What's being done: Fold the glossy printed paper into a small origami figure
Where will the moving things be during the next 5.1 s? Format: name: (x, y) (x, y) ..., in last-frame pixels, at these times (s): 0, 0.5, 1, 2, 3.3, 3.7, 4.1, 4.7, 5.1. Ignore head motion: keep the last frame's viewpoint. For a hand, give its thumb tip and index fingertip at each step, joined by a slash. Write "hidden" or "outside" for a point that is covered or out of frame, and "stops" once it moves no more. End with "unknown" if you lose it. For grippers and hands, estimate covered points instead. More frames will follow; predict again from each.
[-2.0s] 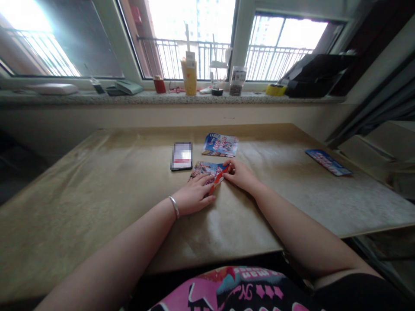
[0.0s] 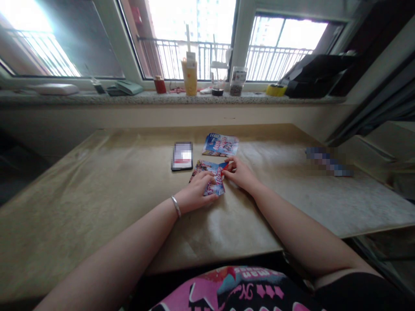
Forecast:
left hand: (216, 197)/(216, 185) (217, 197)/(216, 166) (220, 203)/(217, 164) (215, 199)/(216, 162) (210, 178)/(210, 160) (210, 175)/(208, 174) (209, 175)/(207, 174) (213, 176)/(212, 173) (206, 172)/(208, 172)
right hand: (223, 172)/(225, 164) (222, 172)/(227, 172) (221, 171)/(226, 177) (219, 173)/(224, 171) (219, 175)/(219, 177) (219, 175)/(218, 174) (217, 178)/(216, 176) (221, 172)/(219, 175) (217, 179)/(216, 174)

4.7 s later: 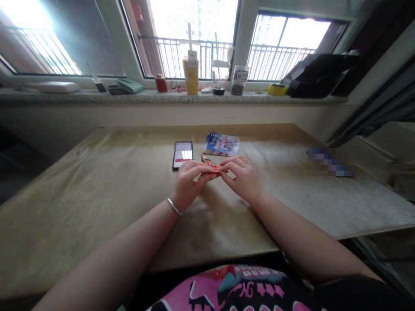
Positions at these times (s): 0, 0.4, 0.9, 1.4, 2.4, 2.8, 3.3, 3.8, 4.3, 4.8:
left hand: (214, 175)/(214, 172) (208, 171)/(209, 171) (210, 172)/(211, 171) (210, 173)/(210, 172) (207, 173)/(206, 173) (207, 172)/(206, 173) (206, 172)/(205, 172) (211, 176)/(212, 174) (212, 177)/(212, 177) (213, 178)/(213, 178)

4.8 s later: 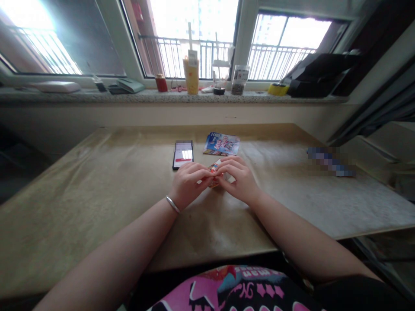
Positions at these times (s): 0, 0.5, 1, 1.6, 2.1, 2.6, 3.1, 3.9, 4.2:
left hand: (213, 178)/(213, 177) (214, 177)/(212, 180) (213, 177)/(212, 180) (214, 178)/(212, 180) (213, 178)/(211, 179) (212, 176)/(210, 179) (213, 177)/(208, 180) (212, 176)/(208, 179) (208, 175)/(205, 178)

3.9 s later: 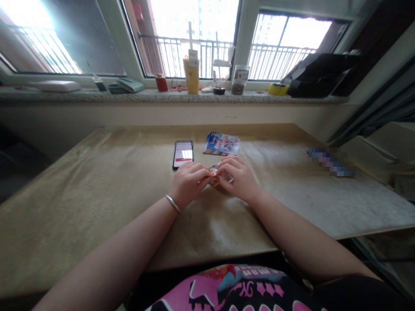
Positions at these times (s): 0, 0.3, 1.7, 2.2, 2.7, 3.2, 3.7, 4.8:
glossy printed origami paper: (217, 174) (217, 174) (215, 162) (213, 167) (210, 168) (216, 169) (213, 172) (210, 175)
left hand: (212, 176)/(208, 179) (208, 174)/(205, 177) (198, 164)/(203, 162) (200, 165)/(201, 160) (200, 168)/(203, 157) (205, 173)/(209, 173) (203, 173)/(202, 174) (214, 192)/(216, 191)
right hand: (221, 176)/(218, 176) (222, 171)/(221, 173) (222, 174)/(220, 175) (220, 180)/(218, 181) (221, 175)/(219, 175) (220, 178)/(221, 175) (223, 183)/(222, 183) (227, 185)/(222, 184)

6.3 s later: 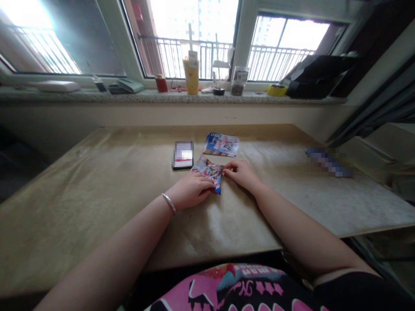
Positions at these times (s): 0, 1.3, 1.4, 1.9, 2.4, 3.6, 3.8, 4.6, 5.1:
left hand: (210, 192)/(217, 190) (213, 195)/(221, 189) (213, 194)/(221, 189) (213, 196)/(224, 190) (214, 198)/(224, 189) (214, 197)/(222, 190) (213, 199)/(221, 186) (215, 194)/(214, 160) (212, 180)/(209, 154)

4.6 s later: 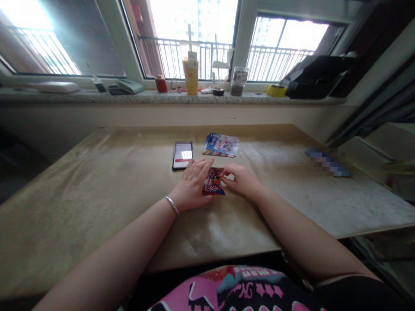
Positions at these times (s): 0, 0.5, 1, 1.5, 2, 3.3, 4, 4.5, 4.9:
glossy printed origami paper: (213, 181) (209, 172) (207, 169) (208, 172) (208, 173) (210, 168) (212, 171) stops
left hand: (214, 194)/(214, 161) (211, 181)/(209, 155) (209, 175)/(206, 156) (213, 178)/(210, 166) (212, 177)/(209, 170) (212, 176)/(212, 175) (209, 175)/(212, 174) stops
right hand: (222, 179)/(221, 180) (220, 173)/(221, 170) (218, 174)/(218, 170) (217, 176)/(214, 175) (221, 173)/(217, 173) (220, 175)/(218, 174) stops

